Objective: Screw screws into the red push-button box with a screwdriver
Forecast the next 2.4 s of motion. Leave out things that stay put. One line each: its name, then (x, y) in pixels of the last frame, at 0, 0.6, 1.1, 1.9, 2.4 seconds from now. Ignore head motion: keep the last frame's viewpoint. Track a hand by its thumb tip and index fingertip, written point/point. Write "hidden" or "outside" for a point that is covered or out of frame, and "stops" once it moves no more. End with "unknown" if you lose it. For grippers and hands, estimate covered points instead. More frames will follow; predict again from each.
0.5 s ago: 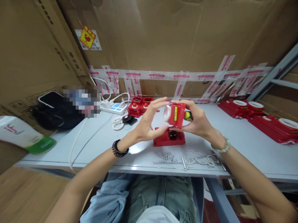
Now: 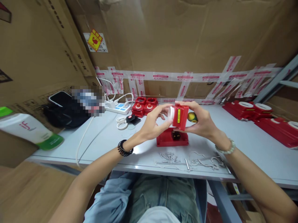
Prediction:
red push-button box with yellow label: (181, 116) (174, 119) (179, 117) stops
white plastic ring: (171, 115) (165, 119) (169, 115) (129, 129) (121, 124)
left hand: (172, 120)/(173, 107) (164, 110)/(166, 112) (168, 119)/(170, 110) (130, 134)/(131, 126) (125, 129)/(122, 121)
right hand: (175, 129)/(179, 106) (175, 123)/(174, 112) (176, 126)/(179, 106) stops

